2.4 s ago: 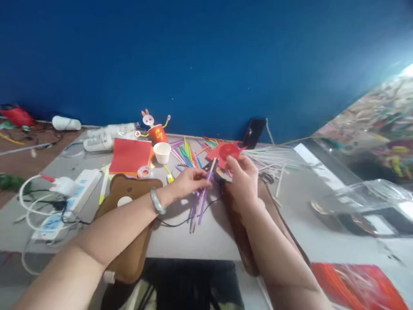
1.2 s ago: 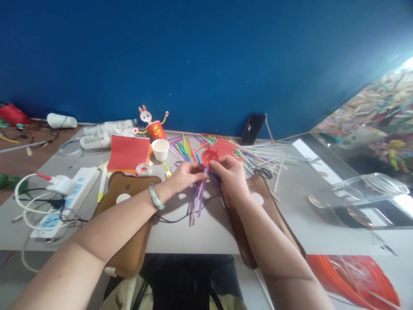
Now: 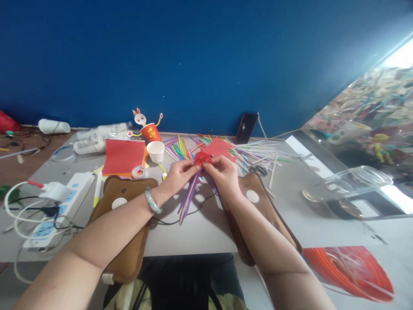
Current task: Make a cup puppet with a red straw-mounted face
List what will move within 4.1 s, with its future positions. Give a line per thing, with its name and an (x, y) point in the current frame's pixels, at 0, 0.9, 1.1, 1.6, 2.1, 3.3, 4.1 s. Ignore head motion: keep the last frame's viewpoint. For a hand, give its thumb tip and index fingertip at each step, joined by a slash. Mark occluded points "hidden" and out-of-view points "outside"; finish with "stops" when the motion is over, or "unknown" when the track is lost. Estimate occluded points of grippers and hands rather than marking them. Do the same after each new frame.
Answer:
red paper face cutout: (203, 159) (204, 160) (204, 160) (203, 158) (204, 158) (202, 160) (191, 150)
bunch of purple straws: (190, 193) (189, 194) (188, 195) (187, 195) (189, 195) (186, 196) (180, 185)
left hand: (203, 165)/(199, 171) (204, 168)/(204, 170) (202, 167)/(201, 170) (199, 165)/(199, 169) (204, 172)/(201, 173) (200, 167)/(200, 172) (191, 158)/(189, 162)
right hand: (203, 162)/(209, 166) (200, 163)/(202, 165) (200, 163)/(203, 167) (200, 163)/(202, 166) (200, 163)/(200, 164) (199, 163)/(200, 165) (207, 175)/(212, 164)

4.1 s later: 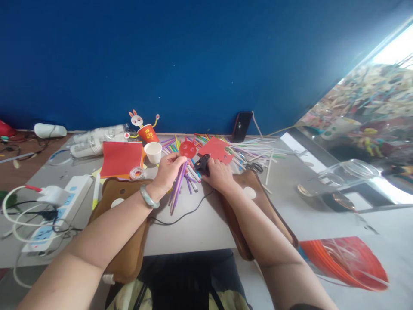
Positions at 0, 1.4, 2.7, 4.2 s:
red paper face cutout: (188, 149) (197, 157) (193, 174) (191, 173)
bunch of purple straws: (178, 184) (185, 191) (179, 170) (180, 168)
black hot glue gun: (203, 164) (222, 149) (208, 158) (203, 157)
left hand: (188, 157)/(186, 162) (197, 164)/(194, 170) (183, 158)/(178, 151) (186, 157)/(180, 152)
right hand: (204, 174)/(209, 163) (200, 161)/(209, 157) (197, 175)/(199, 166) (191, 172)/(196, 168)

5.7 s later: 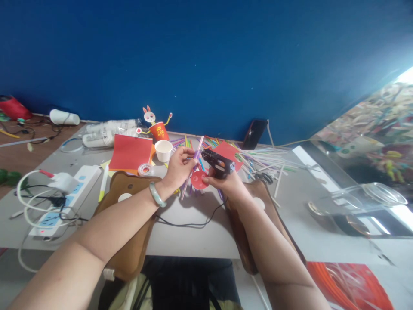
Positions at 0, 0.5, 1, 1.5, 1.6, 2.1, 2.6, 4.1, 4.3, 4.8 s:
red paper face cutout: (199, 180) (199, 180) (200, 180) (200, 180) (200, 180) (199, 180) (199, 180) (221, 155) (220, 156) (215, 158)
bunch of purple straws: (191, 171) (192, 171) (191, 170) (192, 170) (192, 170) (191, 170) (191, 171) (198, 182) (200, 186) (202, 189)
black hot glue gun: (217, 163) (217, 163) (218, 163) (218, 163) (218, 163) (218, 162) (218, 162) (253, 155) (254, 157) (249, 157)
left hand: (197, 160)/(193, 154) (197, 160)/(193, 154) (198, 160)/(194, 154) (198, 160)/(193, 154) (198, 160)/(193, 154) (198, 160)/(193, 154) (199, 161)/(193, 155) (208, 168)/(204, 161) (212, 173)/(209, 162) (214, 174)/(212, 168)
right hand: (201, 178)/(211, 177) (201, 178)/(211, 177) (201, 178)/(212, 177) (201, 178)/(212, 177) (201, 178)/(212, 177) (201, 178)/(212, 178) (201, 178)/(212, 178) (224, 161)/(235, 160) (223, 161)/(235, 161) (219, 163)/(229, 164)

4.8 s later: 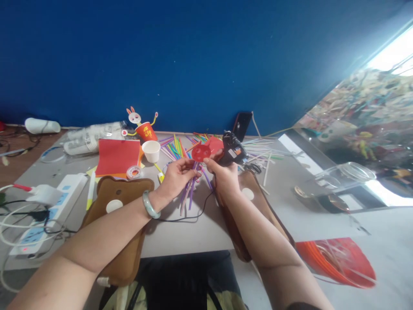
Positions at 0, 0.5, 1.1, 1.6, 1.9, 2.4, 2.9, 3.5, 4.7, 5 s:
red paper face cutout: (201, 153) (200, 154) (201, 154) (201, 155) (200, 156) (199, 156) (198, 156) (196, 158) (179, 145) (183, 148)
bunch of purple straws: (190, 186) (191, 188) (192, 188) (193, 191) (192, 193) (190, 195) (187, 198) (183, 201) (175, 188) (177, 191)
black hot glue gun: (232, 150) (234, 152) (240, 155) (243, 158) (242, 158) (243, 158) (241, 159) (238, 159) (203, 165) (199, 167)
left hand: (201, 170)/(199, 164) (203, 171)/(199, 164) (203, 172)/(196, 165) (201, 174)/(199, 167) (203, 165)/(199, 167) (200, 164)/(198, 170) (198, 164)/(197, 169) (198, 162)/(198, 166) (181, 153)/(176, 159) (185, 155)/(183, 161)
right hand: (205, 158)/(215, 158) (204, 158)/(215, 159) (204, 157)/(214, 161) (204, 159)/(213, 161) (203, 160)/(211, 162) (202, 159)/(206, 164) (202, 161)/(210, 162) (200, 162)/(208, 162) (204, 172)/(207, 165) (203, 173)/(205, 164)

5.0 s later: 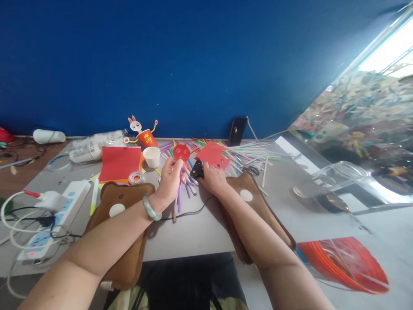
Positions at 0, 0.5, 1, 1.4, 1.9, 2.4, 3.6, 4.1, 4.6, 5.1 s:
red paper face cutout: (181, 152) (184, 154) (191, 160) (191, 160) (191, 160) (192, 162) (181, 152) (157, 130) (179, 152) (178, 152)
bunch of purple straws: (177, 194) (177, 195) (182, 201) (183, 200) (182, 201) (181, 203) (176, 192) (163, 177) (175, 193) (174, 191)
white marker pen: (192, 188) (192, 188) (192, 188) (192, 188) (192, 188) (192, 188) (192, 188) (192, 188) (191, 185) (192, 167)
left hand: (183, 160)/(182, 165) (185, 162)/(184, 166) (193, 164)/(190, 170) (190, 165)/(190, 169) (191, 165)/(189, 170) (192, 165)/(190, 171) (183, 158)/(181, 161) (162, 137)/(160, 147) (183, 158)/(182, 164) (180, 159)/(180, 164)
right hand: (202, 176)/(204, 168) (198, 169)/(199, 165) (195, 169)/(196, 165) (197, 166)/(203, 162) (204, 160)/(202, 153) (205, 156)/(204, 160) (232, 151)/(241, 141) (200, 183)/(200, 179) (193, 187)/(192, 181) (207, 177)/(199, 177)

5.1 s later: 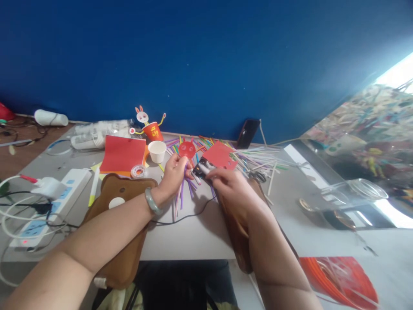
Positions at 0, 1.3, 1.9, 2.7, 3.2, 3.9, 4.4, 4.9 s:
red paper face cutout: (187, 150) (194, 156) stops
bunch of purple straws: (179, 191) (184, 198) stops
white marker pen: (206, 170) (209, 171) (210, 172) (211, 173) (212, 173) (213, 174) stops
left hand: (188, 158)/(187, 162) (194, 164)/(194, 167) stops
right hand: (215, 179)/(206, 179) (208, 175)/(207, 175) stops

